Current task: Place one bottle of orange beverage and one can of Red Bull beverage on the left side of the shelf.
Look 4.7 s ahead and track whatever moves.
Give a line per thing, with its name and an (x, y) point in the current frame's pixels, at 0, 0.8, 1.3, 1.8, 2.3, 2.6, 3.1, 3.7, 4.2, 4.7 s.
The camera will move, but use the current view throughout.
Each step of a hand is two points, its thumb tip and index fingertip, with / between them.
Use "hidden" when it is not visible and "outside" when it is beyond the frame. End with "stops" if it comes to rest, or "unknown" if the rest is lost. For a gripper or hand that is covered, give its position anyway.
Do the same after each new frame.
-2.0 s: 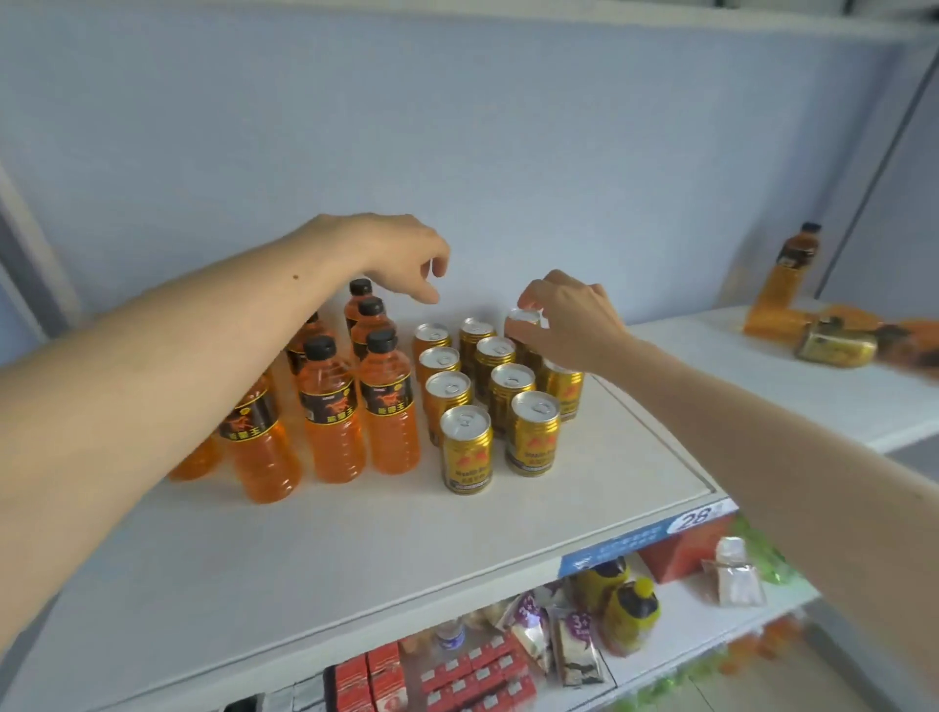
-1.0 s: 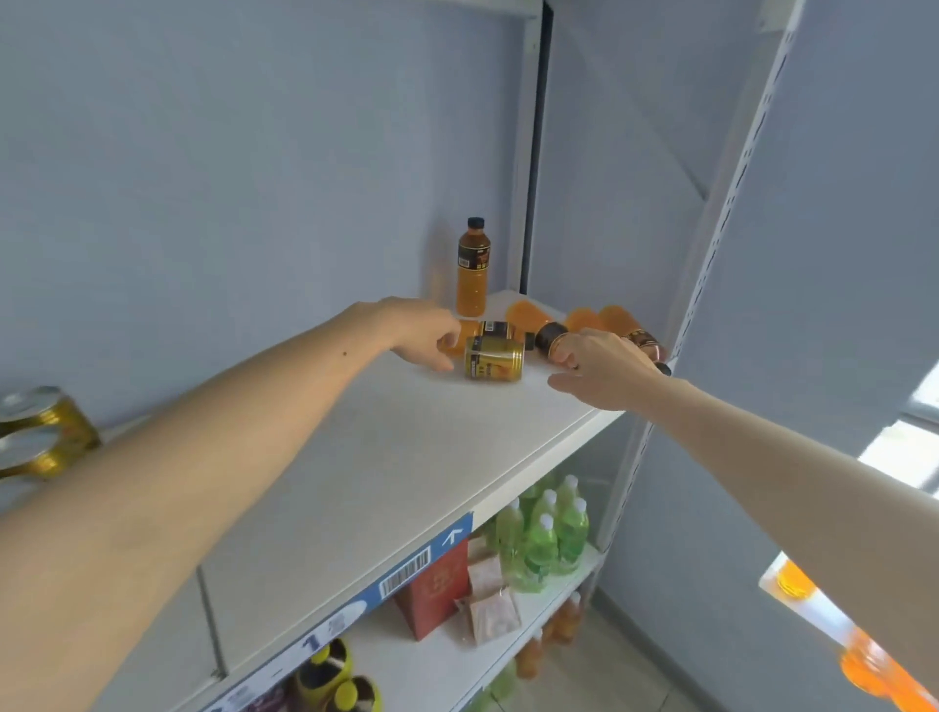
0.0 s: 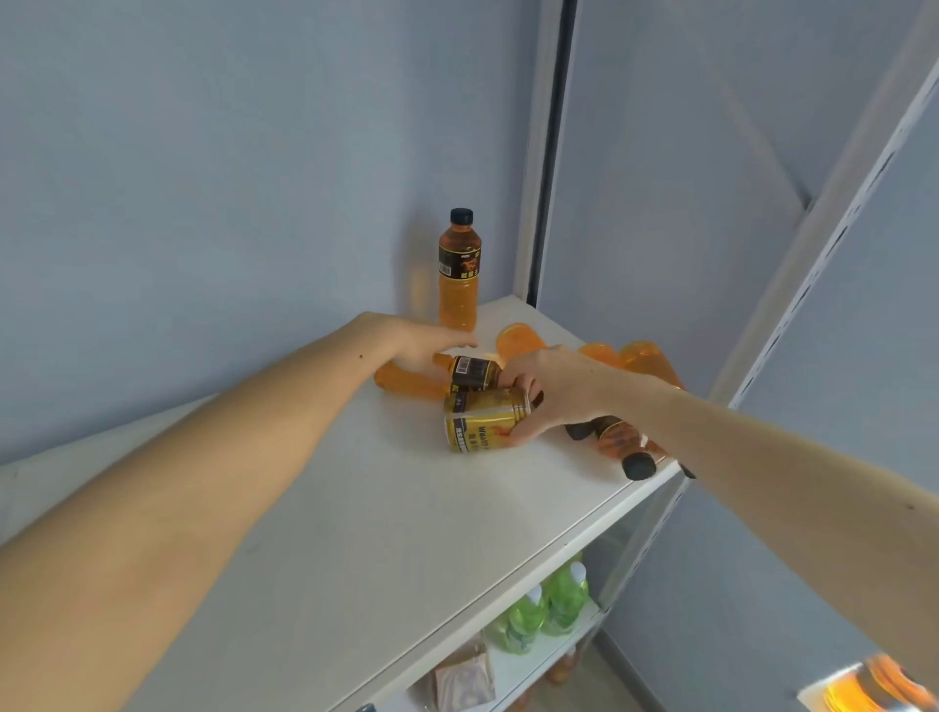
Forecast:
gold Red Bull can: (486, 418) (488, 405) (487, 403) (469, 406) (316, 497) (69, 677) outside outside outside outside
orange drink bottle with black cap: (437, 376) (379, 341) (350, 342) (340, 351) (132, 510) outside hidden outside hidden hidden
left hand: (453, 384)/(475, 340) (382, 363)/(402, 271) (355, 289)/(352, 284) (325, 291)/(326, 276) (48, 444)/(76, 406) outside unknown
right hand: (503, 438)/(502, 395) (472, 402)/(463, 363) (467, 404)/(462, 359) (450, 415)/(447, 364) (274, 538)/(276, 455) outside outside outside outside unknown

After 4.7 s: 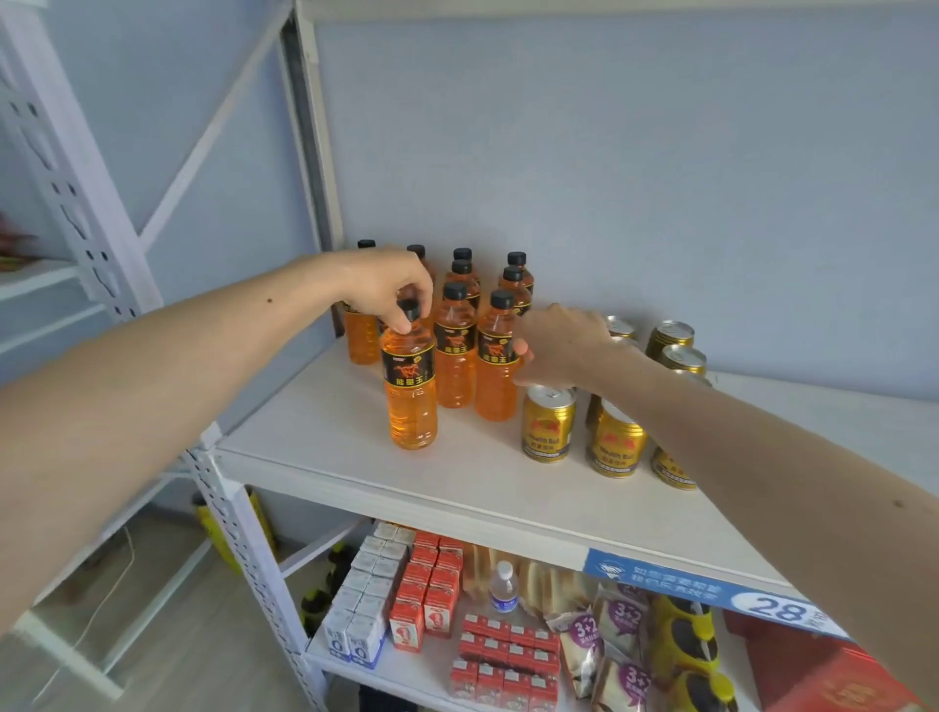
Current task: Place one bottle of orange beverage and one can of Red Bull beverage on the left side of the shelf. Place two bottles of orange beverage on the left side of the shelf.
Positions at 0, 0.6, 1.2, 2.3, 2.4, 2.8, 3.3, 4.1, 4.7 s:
orange drink bottle with black cap: (409, 379) (338, 328) (343, 336) hidden hidden hidden hidden hidden hidden
left hand: (409, 328)/(425, 315) (326, 287)/(342, 277) (333, 288)/(354, 272) outside outside outside outside outside outside
right hand: (513, 364)/(522, 346) (444, 341)/(458, 322) (449, 336)/(470, 321) outside outside outside outside outside outside

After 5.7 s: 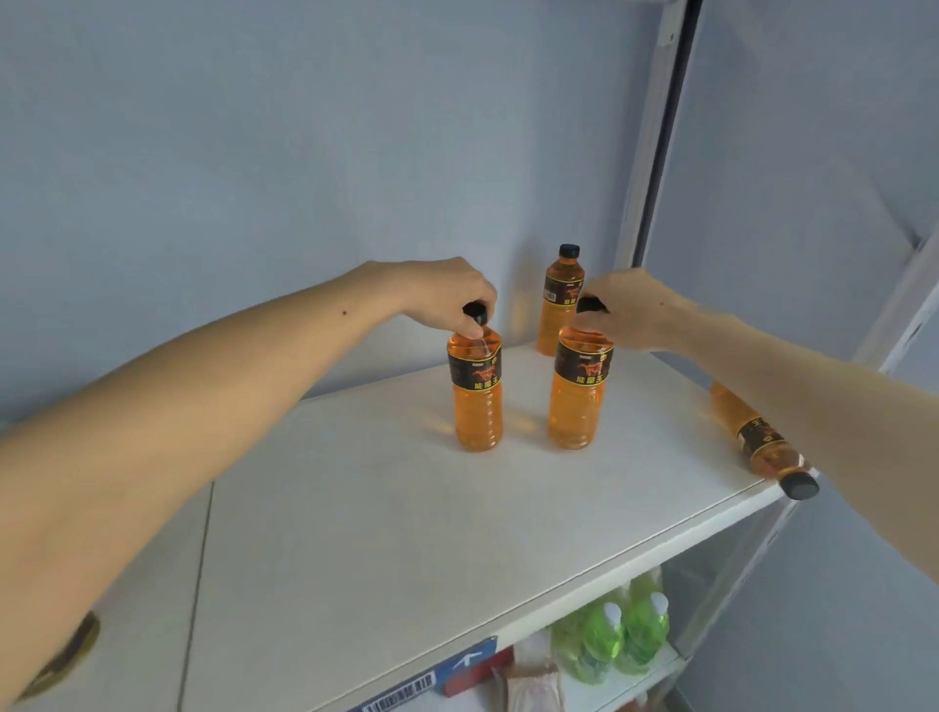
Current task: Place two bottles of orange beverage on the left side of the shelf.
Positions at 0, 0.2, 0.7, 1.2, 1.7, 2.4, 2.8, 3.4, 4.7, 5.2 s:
orange drink bottle with black cap: (475, 380) (414, 410) (159, 638) outside hidden outside outside outside hidden hidden
orange drink bottle with black cap: (580, 376) (521, 393) (311, 524) outside outside outside outside outside hidden hidden
left hand: (483, 328)/(483, 320) (416, 355)/(417, 345) (121, 557)/(149, 520) outside unknown
right hand: (569, 317)/(587, 318) (508, 331)/(523, 328) (250, 449)/(265, 423) outside unknown

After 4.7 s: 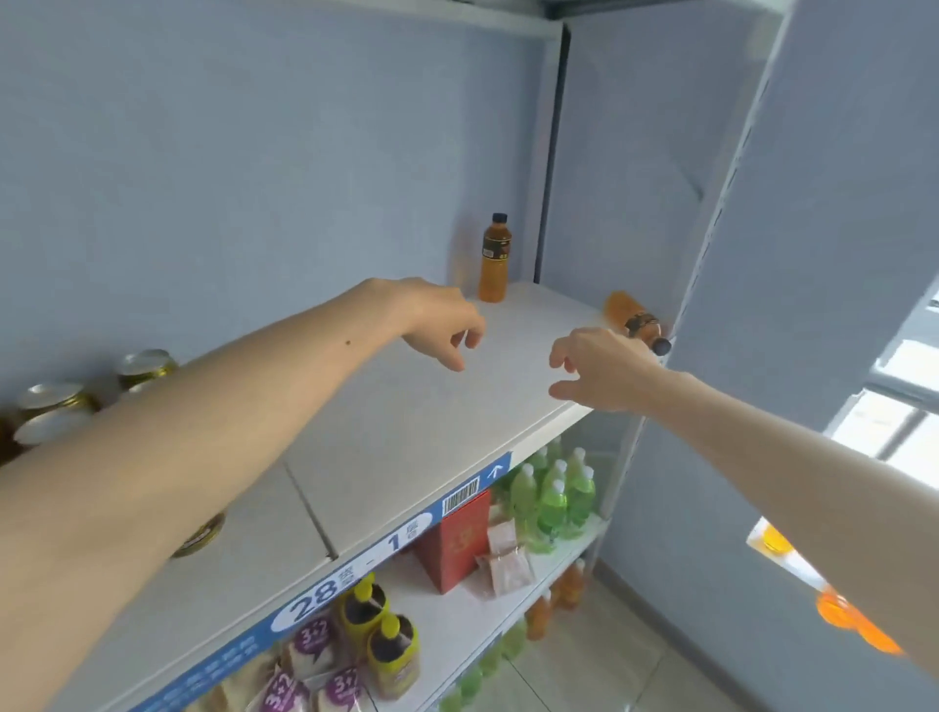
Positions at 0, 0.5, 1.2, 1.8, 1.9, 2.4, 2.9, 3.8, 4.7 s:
orange drink bottle with black cap: (635, 321) (634, 306) (625, 300) (584, 274) (583, 273) (580, 273) (577, 274) (494, 295) (75, 589)
orange drink bottle with black cap: (494, 258) (494, 258) (494, 258) (494, 258) (498, 257) (492, 262) (492, 263) (409, 336) outside
left hand: (466, 362)/(473, 342) (564, 303)/(567, 292) (582, 279)/(584, 273) (524, 225)/(531, 208) (511, 221)/(516, 200) (508, 227)/(504, 217) (503, 229)/(498, 223) (418, 283)/(412, 278) outside
right hand: (544, 379)/(548, 356) (646, 336)/(651, 326) (647, 318)/(657, 306) (586, 242)/(587, 239) (582, 242)/(585, 239) (573, 241)/(576, 238) (567, 243)/(577, 240) (478, 254)/(475, 248) outside

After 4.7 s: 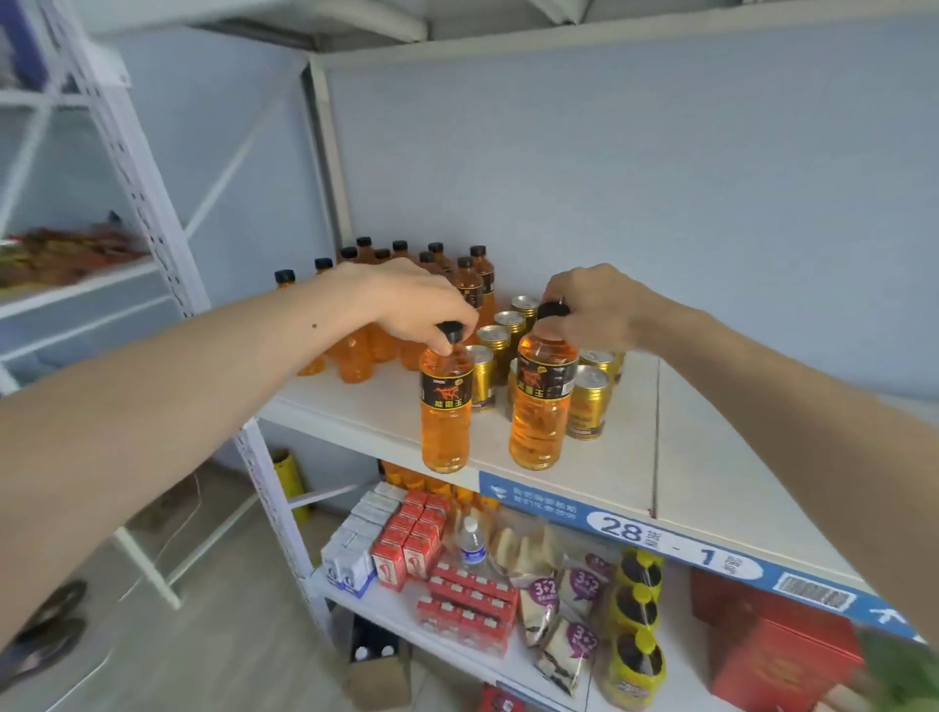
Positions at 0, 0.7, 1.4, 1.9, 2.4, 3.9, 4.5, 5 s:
orange drink bottle with black cap: (543, 391) (426, 348) stops
orange drink bottle with black cap: (446, 399) (379, 349) (387, 339) stops
left hand: (453, 348)/(463, 335) (377, 306)/(389, 295) (390, 298)/(410, 290) (387, 262)/(402, 256) (411, 280)/(430, 272) (370, 256)/(387, 244) (327, 270)/(338, 266) (329, 269)/(341, 262)
right hand: (531, 319)/(546, 316) (408, 296)/(425, 295) (419, 296)/(432, 296) (427, 264)/(451, 276) (434, 281)/(448, 278) (420, 254)/(435, 253) (357, 274)/(366, 266) (356, 270)/(372, 267)

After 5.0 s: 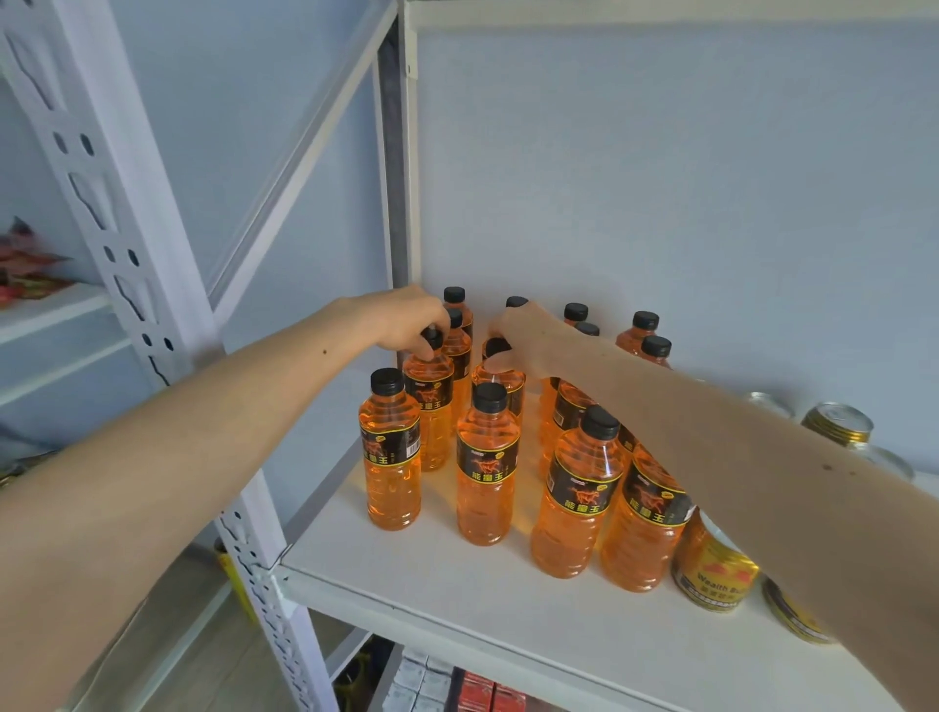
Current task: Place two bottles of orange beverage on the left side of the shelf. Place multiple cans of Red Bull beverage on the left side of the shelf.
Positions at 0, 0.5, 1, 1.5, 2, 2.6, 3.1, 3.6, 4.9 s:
orange drink bottle with black cap: (390, 449) (390, 449) (392, 449) (393, 446) (394, 453) (426, 491) stops
orange drink bottle with black cap: (648, 514) (648, 514) (648, 514) (648, 514) (648, 514) (655, 506) (644, 492) (646, 493) (657, 495)
orange drink bottle with black cap: (578, 493) (578, 493) (578, 493) (578, 493) (578, 493) (580, 498) (567, 480) (568, 482) (605, 506)
left hand: (431, 352)/(442, 336) (428, 355)/(430, 338) (398, 397)/(407, 385) (402, 392)/(410, 380) (406, 392)/(419, 370) (607, 445)/(623, 419) (580, 421)/(583, 416) (582, 424)/(588, 405) (806, 497)/(811, 445)
right hand: (483, 357)/(500, 347) (475, 346)/(495, 346) (451, 392)/(472, 378) (454, 399)/(472, 377) (488, 403)/(497, 371) (657, 460)/(643, 411) (644, 426)/(640, 408) (645, 427)/(639, 408) (856, 550)/(843, 487)

